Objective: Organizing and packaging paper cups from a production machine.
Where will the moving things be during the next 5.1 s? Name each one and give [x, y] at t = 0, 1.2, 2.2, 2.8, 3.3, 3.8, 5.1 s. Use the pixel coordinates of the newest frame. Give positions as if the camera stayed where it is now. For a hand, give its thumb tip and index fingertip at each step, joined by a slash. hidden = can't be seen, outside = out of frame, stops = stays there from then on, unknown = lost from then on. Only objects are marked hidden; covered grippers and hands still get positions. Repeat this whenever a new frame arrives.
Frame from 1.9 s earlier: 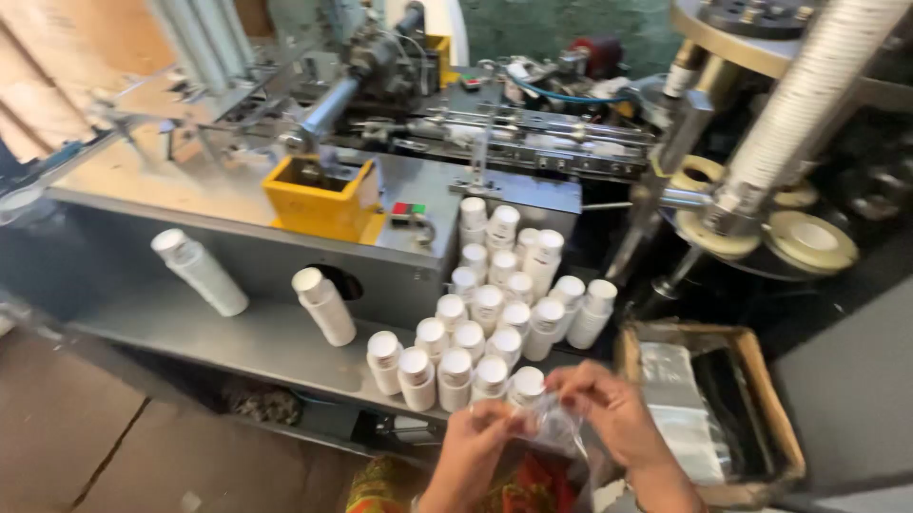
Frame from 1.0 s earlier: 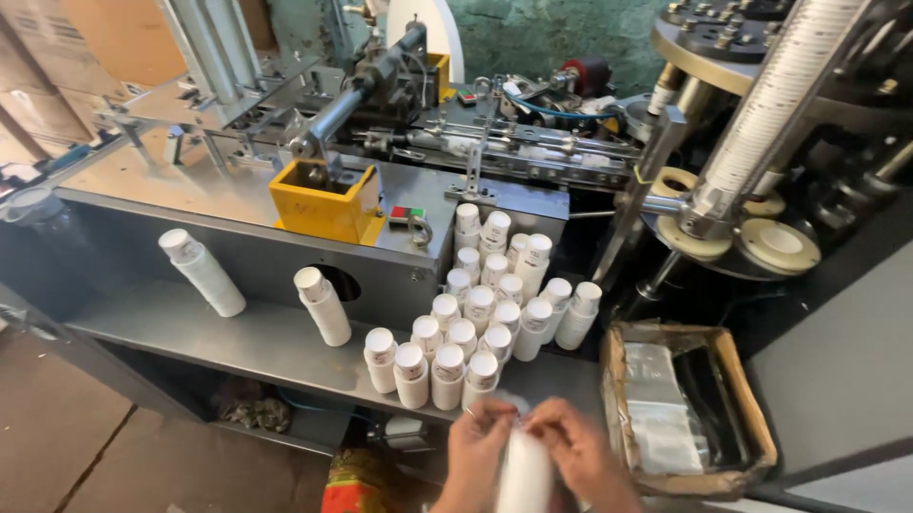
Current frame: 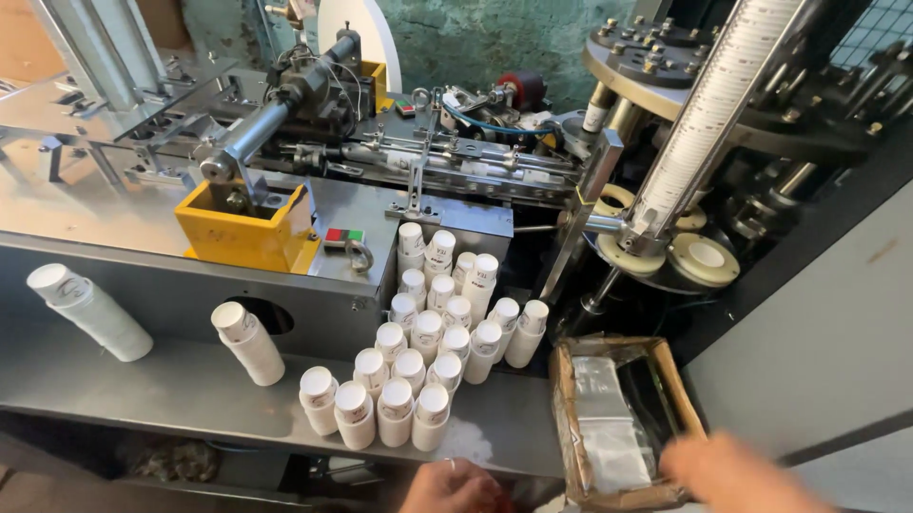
stack of white paper cups: hidden [744, 157] [456, 449] [452, 425] [458, 423] [453, 392] [453, 392]
stack of white paper cups: hidden [773, 108] [518, 420] [523, 394] [524, 401] [523, 435] [479, 425]
stack of white paper cups: [248, 343] [248, 343] [248, 343] [248, 343] [248, 343] [248, 343] [264, 333]
left hand: [485, 484]/[489, 489] [405, 447]/[415, 454] [485, 472]/[469, 443] [454, 452]/[449, 460] [469, 443]/[471, 460] [481, 462]/[473, 468] [285, 364]/[262, 353]
right hand: [695, 486]/[671, 462] [652, 228]/[665, 184] [507, 454]/[498, 403] [484, 439]/[487, 393] [483, 441]/[484, 398] [504, 462]/[508, 419] [459, 457]/[476, 431]

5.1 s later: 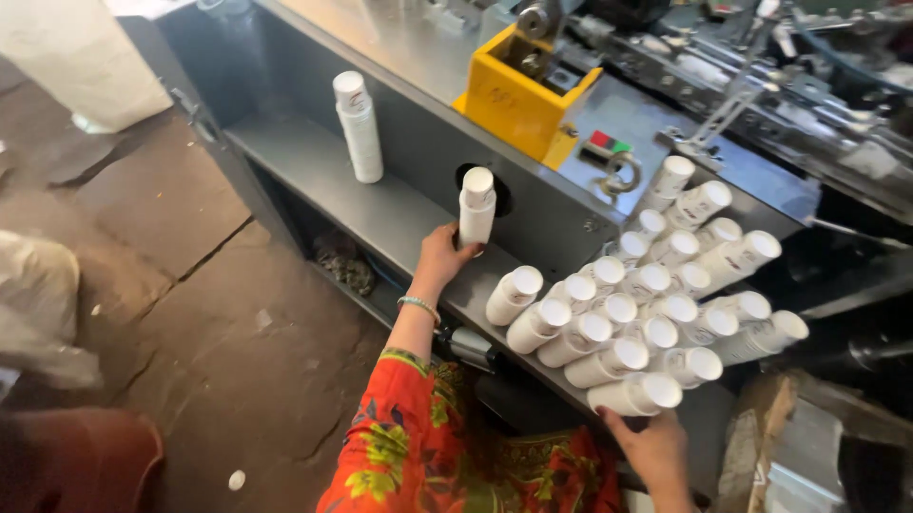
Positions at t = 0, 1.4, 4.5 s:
stack of white paper cups: [636, 395] [744, 420] [744, 420]
stack of white paper cups: [476, 208] [654, 395] [625, 383]
left hand: [481, 245]/[464, 225] [614, 404]/[598, 409] outside
right hand: [604, 412]/[630, 398] [657, 414]/[682, 378] [858, 463]/[856, 454]

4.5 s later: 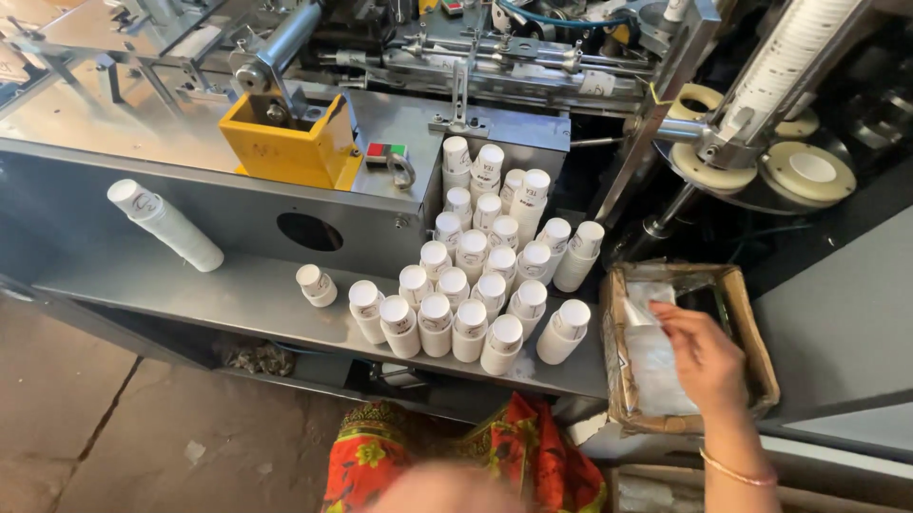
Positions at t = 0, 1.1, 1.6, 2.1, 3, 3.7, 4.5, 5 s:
stack of white paper cups: [564, 331] [564, 331] [564, 331] [564, 331] [534, 490] hidden hidden hidden
clear plastic sleeve: [645, 316] [524, 449] [542, 451] [566, 425] [536, 469] hidden hidden hidden
clear plastic sleeve: hidden hidden hidden hidden hidden [659, 365] [657, 351] [584, 406]
left hand: outside/[521, 486] [507, 431]/[517, 420] [516, 416]/[527, 405] [540, 444]/[541, 433] [522, 390]/[527, 382] [536, 433]/[540, 428] [523, 421]/[526, 419] [573, 403]/[567, 384]
right hand: [665, 327]/[659, 321] [551, 365]/[560, 345] [570, 420]/[561, 426] [560, 390]/[559, 392] [530, 430]/[531, 424] [672, 506]/[685, 505] [668, 312]/[661, 301] [597, 401]/[589, 398]

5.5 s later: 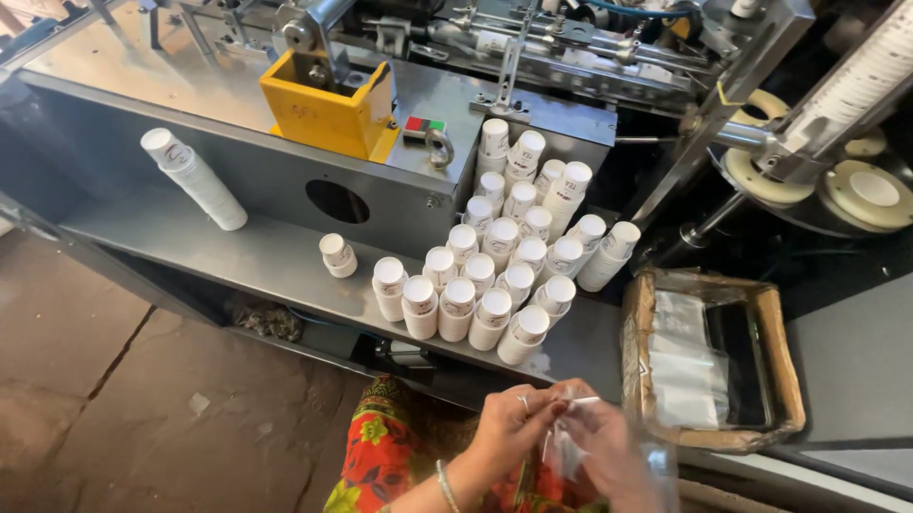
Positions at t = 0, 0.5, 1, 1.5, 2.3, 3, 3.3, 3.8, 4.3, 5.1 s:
stack of white paper cups: [522, 335] [522, 335] [522, 335] [506, 418] [533, 474] hidden hidden hidden hidden hidden
clear plastic sleeve: [578, 435] [551, 437] [544, 340] [504, 411] [536, 468] hidden hidden hidden hidden hidden
clear plastic sleeve: hidden hidden hidden hidden [679, 360] [673, 350] [675, 354] [549, 417] [527, 412] [544, 414]
left hand: [557, 403]/[565, 393] [541, 414]/[536, 425] [490, 335]/[497, 333] [492, 374]/[495, 371] [564, 469]/[554, 445] [530, 409]/[530, 411] [532, 405]/[535, 409] [533, 380]/[539, 377] [524, 380]/[525, 379] [526, 399]/[546, 380]
right hand: [578, 401]/[558, 400] [549, 404]/[550, 406] [559, 326]/[561, 319] [528, 366]/[527, 360] [556, 491]/[572, 466] [663, 323]/[667, 328] [680, 334]/[687, 326] [579, 416]/[580, 410] [553, 413]/[556, 410] [554, 402]/[536, 379]

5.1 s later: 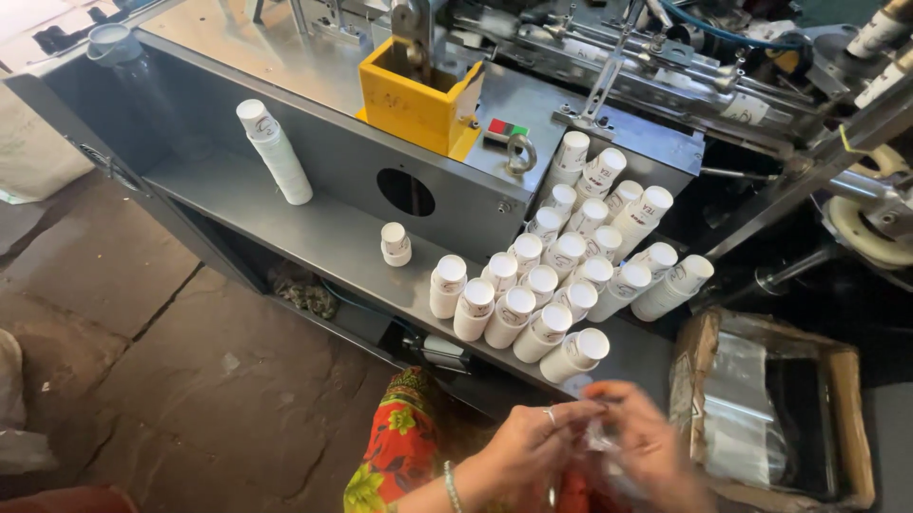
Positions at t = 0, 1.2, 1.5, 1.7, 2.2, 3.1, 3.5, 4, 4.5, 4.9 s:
stack of white paper cups: [573, 355] [578, 355] [572, 426] [588, 468] [628, 512] hidden hidden hidden hidden hidden
stack of white paper cups: [619, 291] [619, 291] [619, 291] [619, 291] [619, 291] [622, 285] [619, 299] [581, 363] stops
clear plastic sleeve: [599, 449] [619, 349] [579, 424] [589, 455] [633, 509] hidden hidden hidden hidden hidden
left hand: [572, 427]/[597, 412] [549, 361]/[556, 354] [541, 409]/[543, 403] [569, 385]/[577, 382] outside/[616, 494] [583, 460]/[581, 450] [588, 467]/[584, 456] [589, 471]/[583, 460] [549, 416]/[545, 412] [550, 404]/[553, 402]
right hand: [600, 436]/[585, 409] [608, 342]/[607, 326] [586, 387]/[584, 381] [594, 409]/[595, 403] [629, 485]/[634, 481] [632, 290]/[642, 273] [630, 297]/[642, 286] [618, 413]/[628, 409] [628, 462]/[630, 472] [648, 489]/[643, 484]

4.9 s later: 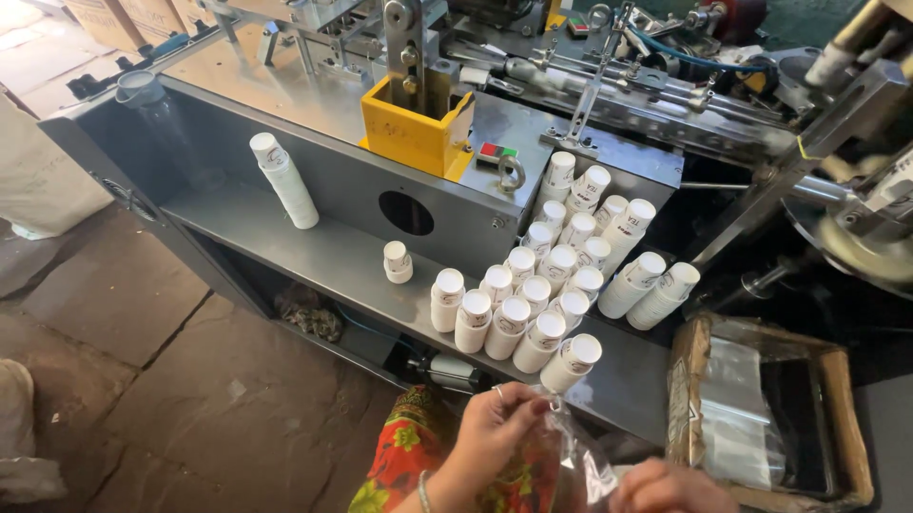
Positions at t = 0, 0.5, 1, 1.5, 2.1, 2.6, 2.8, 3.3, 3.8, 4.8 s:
stack of white paper cups: [571, 363] [571, 363] [571, 363] [571, 363] [585, 466] [623, 504] outside hidden hidden hidden
clear plastic sleeve: [573, 456] [573, 467] [575, 477] [610, 412] [584, 455] [618, 495] outside hidden hidden hidden
clear plastic sleeve: hidden hidden hidden hidden hidden [754, 429] [754, 429] [754, 429] [752, 409] [586, 496]
left hand: [544, 409]/[548, 407] [554, 426]/[567, 421] [566, 442]/[563, 456] [559, 403]/[565, 401] [568, 405]/[573, 400] outside/[615, 493] [626, 509]/[643, 501] unknown
right hand: [641, 489]/[636, 484] [608, 447]/[607, 454] [593, 451]/[592, 457] [627, 368]/[626, 366] [594, 425]/[592, 420] [635, 494]/[637, 483] outside [747, 409]/[747, 403] [750, 404]/[757, 393] [640, 295]/[657, 283]

